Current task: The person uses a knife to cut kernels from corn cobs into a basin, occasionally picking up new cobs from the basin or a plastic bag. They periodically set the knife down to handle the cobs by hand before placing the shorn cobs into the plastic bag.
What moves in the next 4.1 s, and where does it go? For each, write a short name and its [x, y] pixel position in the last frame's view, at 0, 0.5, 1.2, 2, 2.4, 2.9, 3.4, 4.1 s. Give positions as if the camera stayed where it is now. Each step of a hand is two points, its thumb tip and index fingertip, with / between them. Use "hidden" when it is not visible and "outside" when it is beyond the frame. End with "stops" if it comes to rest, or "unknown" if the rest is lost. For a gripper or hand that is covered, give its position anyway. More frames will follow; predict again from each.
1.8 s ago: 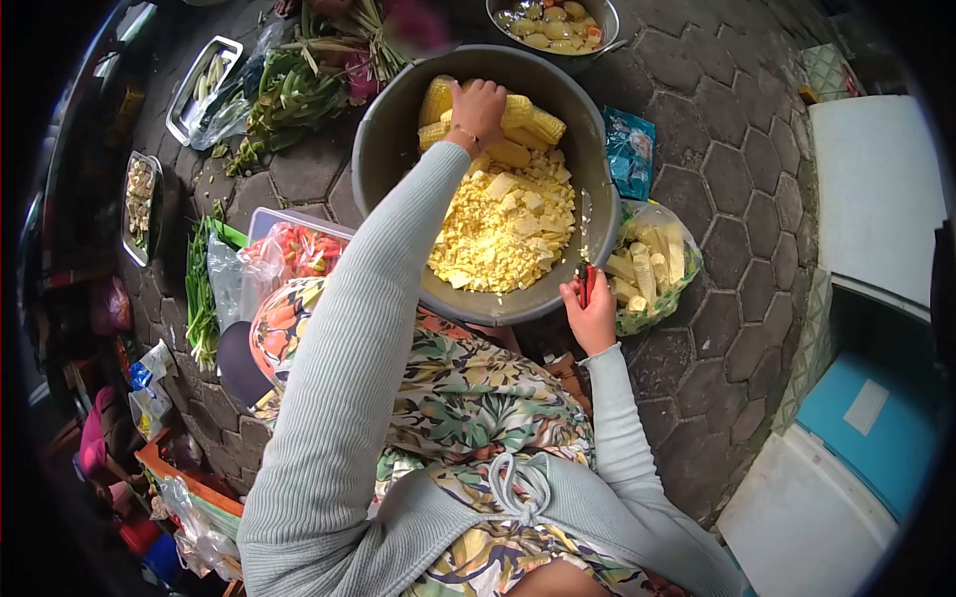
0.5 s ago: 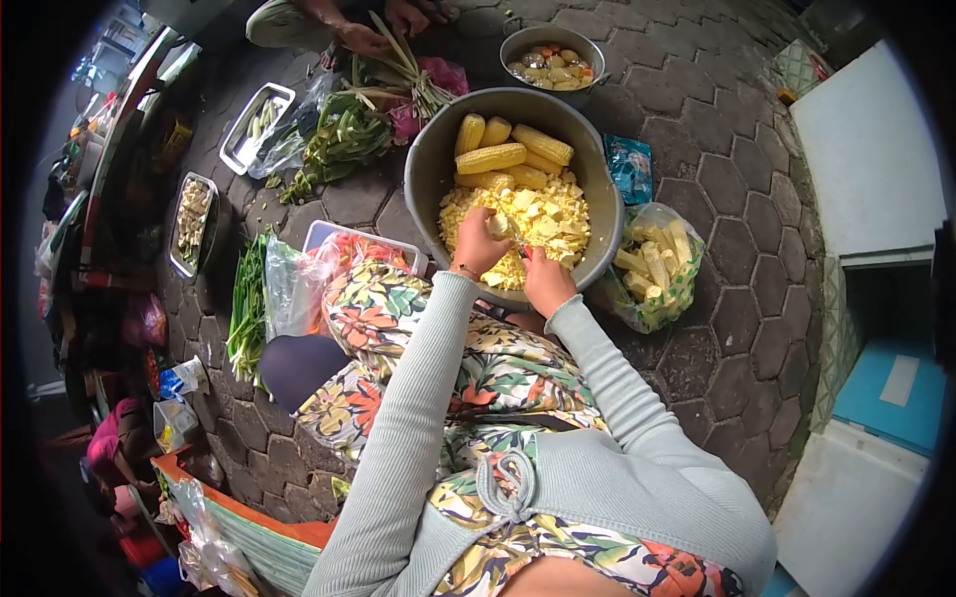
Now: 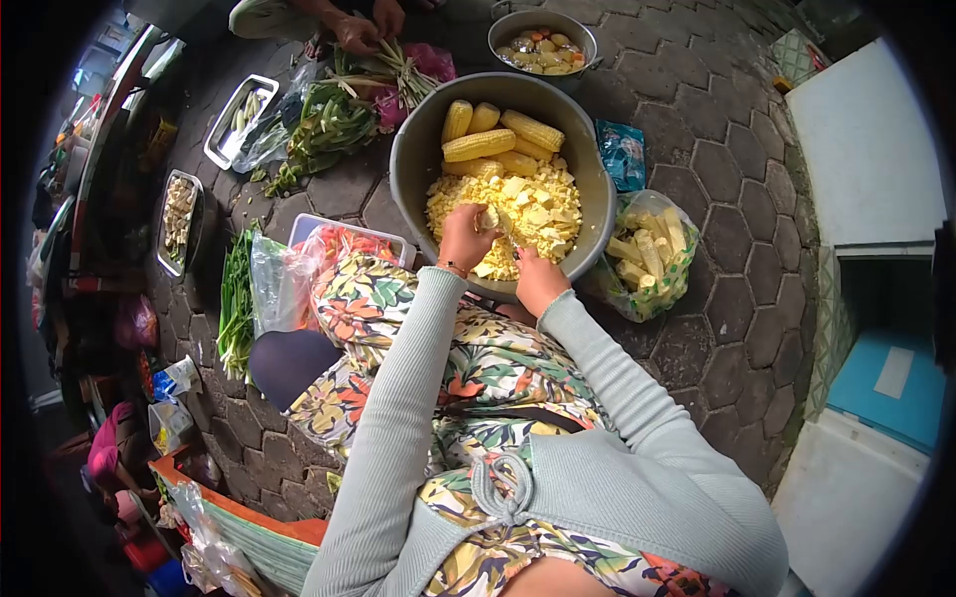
right hand: [518, 263]/[527, 262] [520, 252]/[524, 250] [523, 256]/[526, 255] [525, 256]/[537, 253] [519, 253]/[529, 250] [511, 251]/[521, 250] [519, 251]/[523, 248] [521, 246]/[524, 242]

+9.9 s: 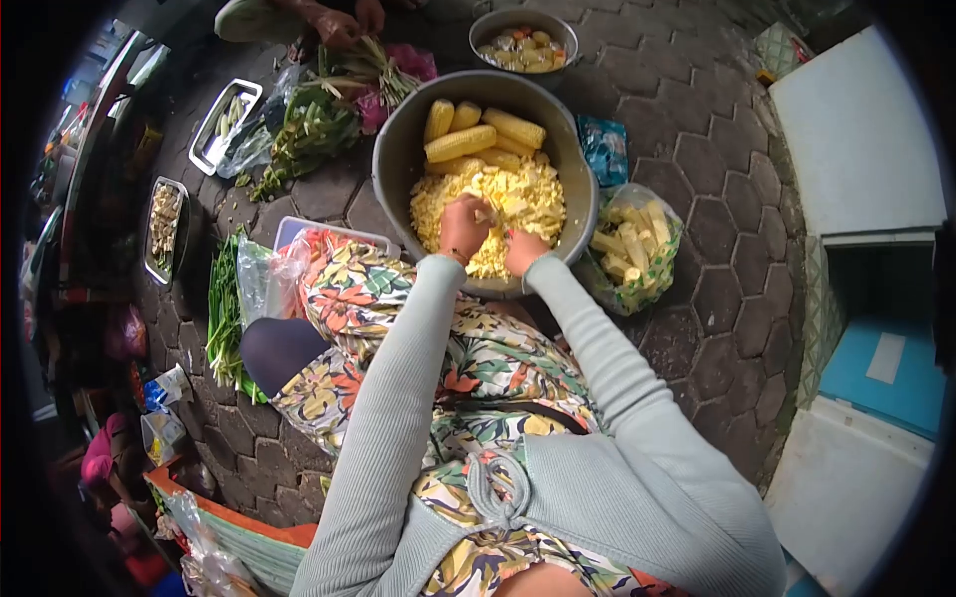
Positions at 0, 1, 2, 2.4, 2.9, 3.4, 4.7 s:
left hand: [492, 221]/[487, 207] [488, 219]/[480, 204] [471, 204]/[458, 192] [481, 222]/[472, 201] [491, 225]/[481, 207] [482, 224]/[477, 209] [475, 217]/[468, 204]

